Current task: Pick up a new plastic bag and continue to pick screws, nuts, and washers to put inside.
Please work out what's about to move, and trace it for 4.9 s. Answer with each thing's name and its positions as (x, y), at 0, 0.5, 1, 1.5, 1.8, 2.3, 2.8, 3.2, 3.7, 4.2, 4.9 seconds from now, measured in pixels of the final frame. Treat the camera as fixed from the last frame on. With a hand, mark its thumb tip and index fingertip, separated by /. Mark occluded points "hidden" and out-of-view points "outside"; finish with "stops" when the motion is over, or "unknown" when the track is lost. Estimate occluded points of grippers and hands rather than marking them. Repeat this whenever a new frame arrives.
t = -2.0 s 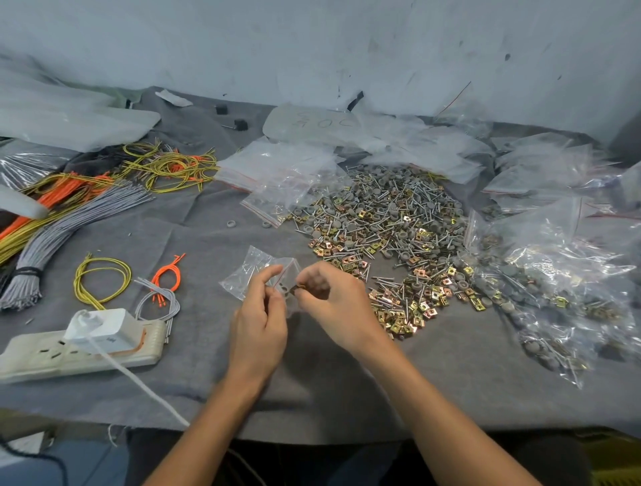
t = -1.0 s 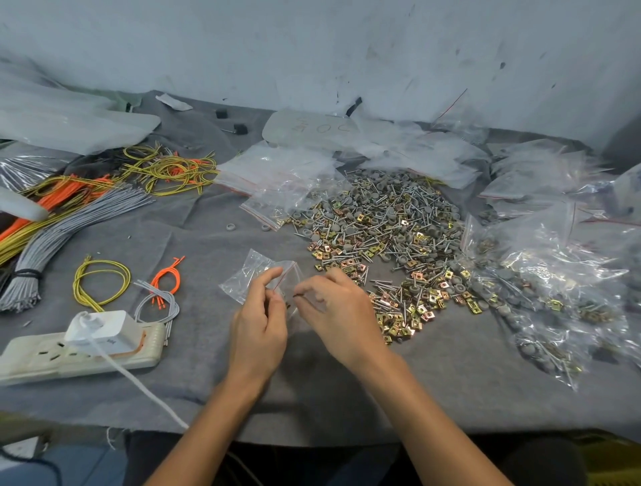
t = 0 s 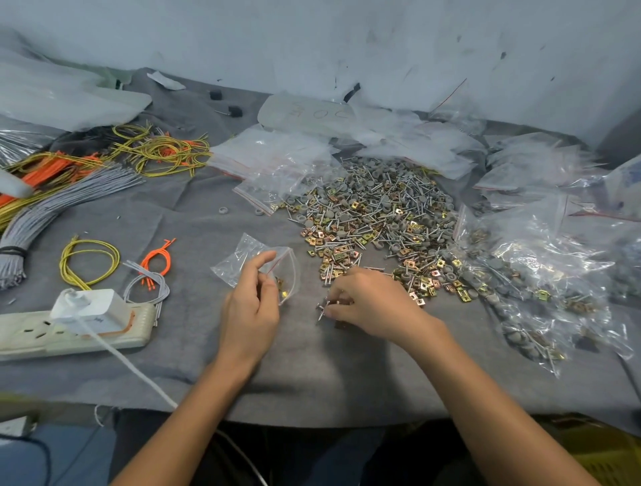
right hand: (322, 308)/(330, 302) (340, 283)/(341, 279) (304, 284)/(308, 278) (285, 265)/(287, 265) (353, 238)/(350, 239) (343, 247)/(342, 247) (348, 230)/(343, 232) (337, 248)/(337, 235) (276, 275)/(278, 276) (349, 238)/(344, 240) (334, 242)/(335, 241)

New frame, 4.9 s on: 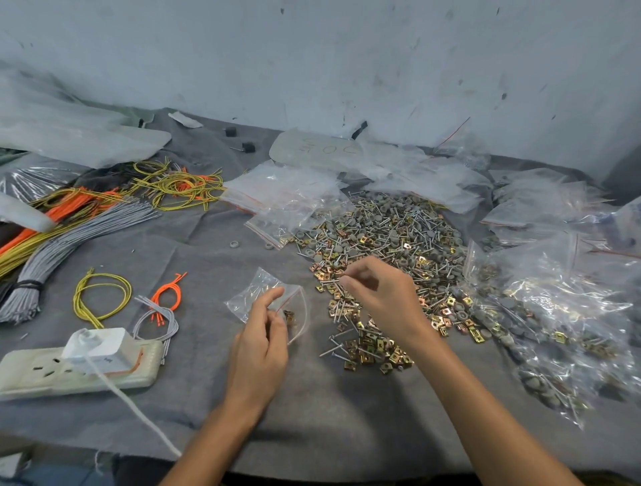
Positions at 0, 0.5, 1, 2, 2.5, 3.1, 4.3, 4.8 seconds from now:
clear zip bag with hardware: (265, 301) (267, 301) (266, 299) (266, 301) (264, 298) (273, 309) (329, 308) (332, 324)
silver screw: (332, 282) (307, 307) hidden hidden hidden hidden hidden hidden
left hand: (279, 317)/(285, 291) (278, 318)/(285, 291) (278, 318)/(284, 292) (279, 317)/(285, 292) (278, 318)/(284, 290) (317, 370)/(305, 347) (314, 267)/(315, 270) (318, 280)/(327, 280)
right hand: (344, 280)/(344, 280) (309, 314)/(310, 309) (303, 295)/(300, 300) (339, 292)/(337, 290) (290, 319)/(285, 312) (316, 308)/(306, 298) (345, 280)/(342, 255) (331, 280)/(335, 278)

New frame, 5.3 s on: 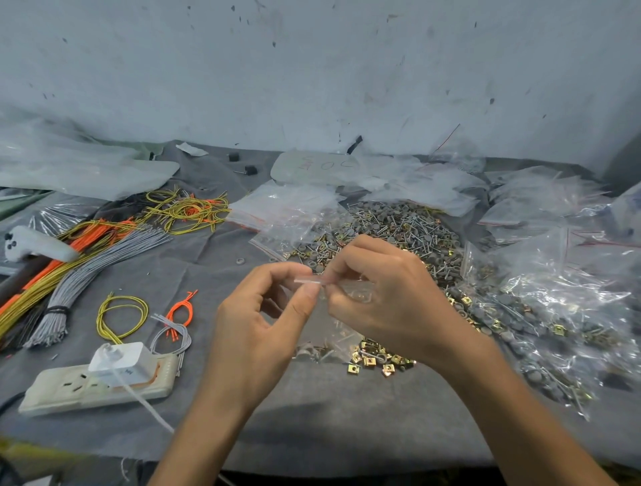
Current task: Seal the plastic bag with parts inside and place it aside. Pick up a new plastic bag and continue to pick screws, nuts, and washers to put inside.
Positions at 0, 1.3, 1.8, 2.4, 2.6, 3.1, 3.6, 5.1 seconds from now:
clear zip bag with hardware: (325, 323) (350, 318) (424, 293) hidden hidden hidden hidden hidden
clear zip bag: (286, 238) (286, 238) (286, 238) (286, 238) (286, 238) (287, 232) (327, 254) (308, 282)
left hand: (311, 286)/(314, 281) (322, 283)/(322, 280) (360, 287)/(367, 266) (317, 342)/(327, 328) (308, 318)/(318, 308) (285, 247)/(282, 249) (343, 274)/(325, 284) (342, 304)/(356, 285)
right hand: (327, 287)/(329, 286) (418, 301)/(414, 283) (431, 281)/(428, 293) (529, 238)/(531, 228) (537, 231)/(559, 229) (358, 323)/(350, 320) (359, 321)/(358, 313) (339, 304)/(338, 288)

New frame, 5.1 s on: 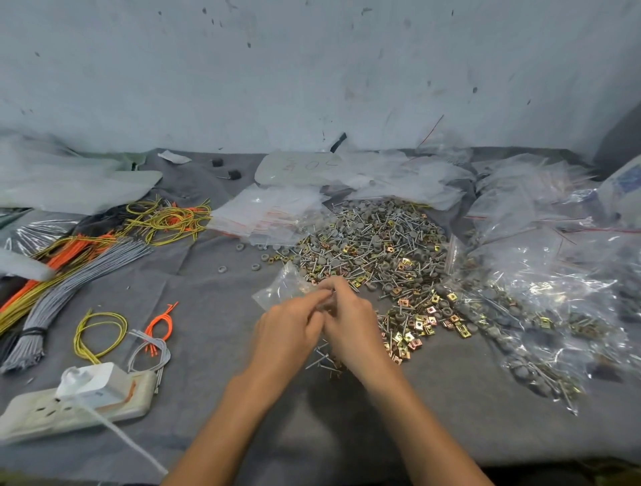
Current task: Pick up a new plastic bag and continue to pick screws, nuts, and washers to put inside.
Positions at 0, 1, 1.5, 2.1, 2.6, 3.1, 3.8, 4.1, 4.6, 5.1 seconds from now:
clear zip bag: (283, 290) (261, 302) (283, 287) (287, 295) (289, 291) (291, 296) stops
left hand: (319, 310)/(334, 289) (284, 323)/(291, 306) (288, 313)/(288, 282) (282, 308)/(283, 296) (292, 316)/(294, 304) (295, 319)/(298, 307) stops
right hand: (318, 310)/(317, 293) (403, 305)/(393, 301) (366, 312)/(371, 312) (372, 297)/(367, 303) (301, 314)/(302, 313) (361, 312)/(361, 315) (325, 321)/(321, 321) (310, 320)/(303, 316) (374, 302)/(368, 305) (345, 317)/(344, 321)

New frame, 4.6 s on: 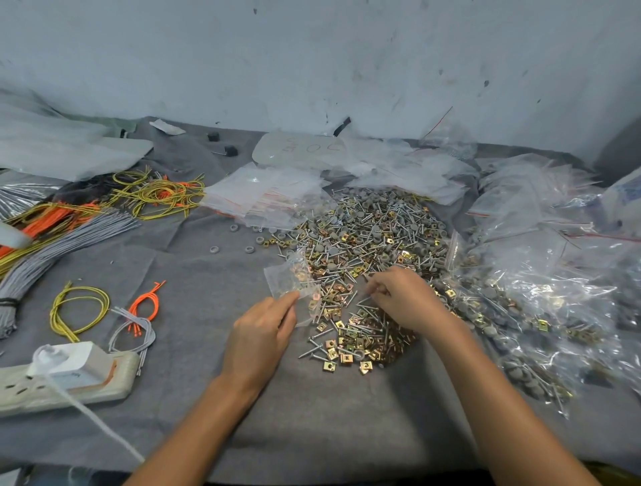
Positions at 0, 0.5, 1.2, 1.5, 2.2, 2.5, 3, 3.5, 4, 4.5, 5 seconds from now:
right hand: (372, 294)/(365, 296) (342, 307)/(341, 312) (364, 303)/(367, 304) (367, 310)/(371, 310) (371, 307)/(375, 312) (342, 311)/(343, 316) (302, 306)/(299, 302) (365, 308)/(363, 306) (338, 297)/(340, 304) (307, 309)/(305, 307) (363, 290)/(357, 289)

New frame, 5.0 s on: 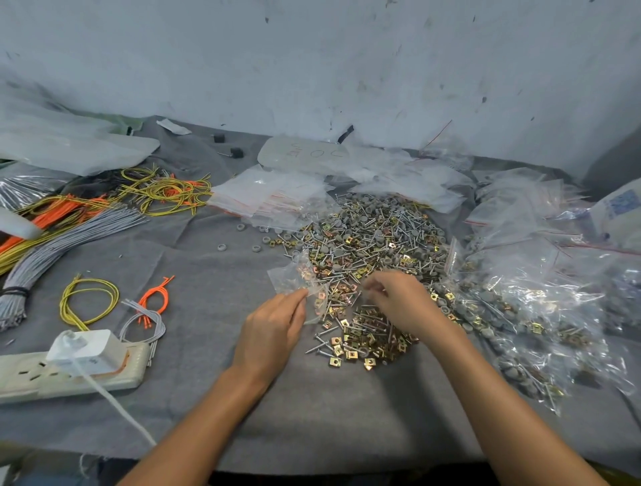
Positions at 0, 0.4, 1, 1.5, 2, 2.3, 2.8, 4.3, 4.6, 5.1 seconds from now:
silver screw: hidden hidden hidden hidden hidden hidden hidden (338, 270) (328, 300) hidden
right hand: (367, 290)/(361, 289) (362, 296)/(360, 295) (316, 303)/(322, 307) (314, 306)/(312, 305) (350, 271)/(347, 270) (333, 261)/(328, 260) (343, 262)/(343, 263) (341, 273)/(341, 279) (330, 303)/(333, 307) (332, 305)/(330, 308)

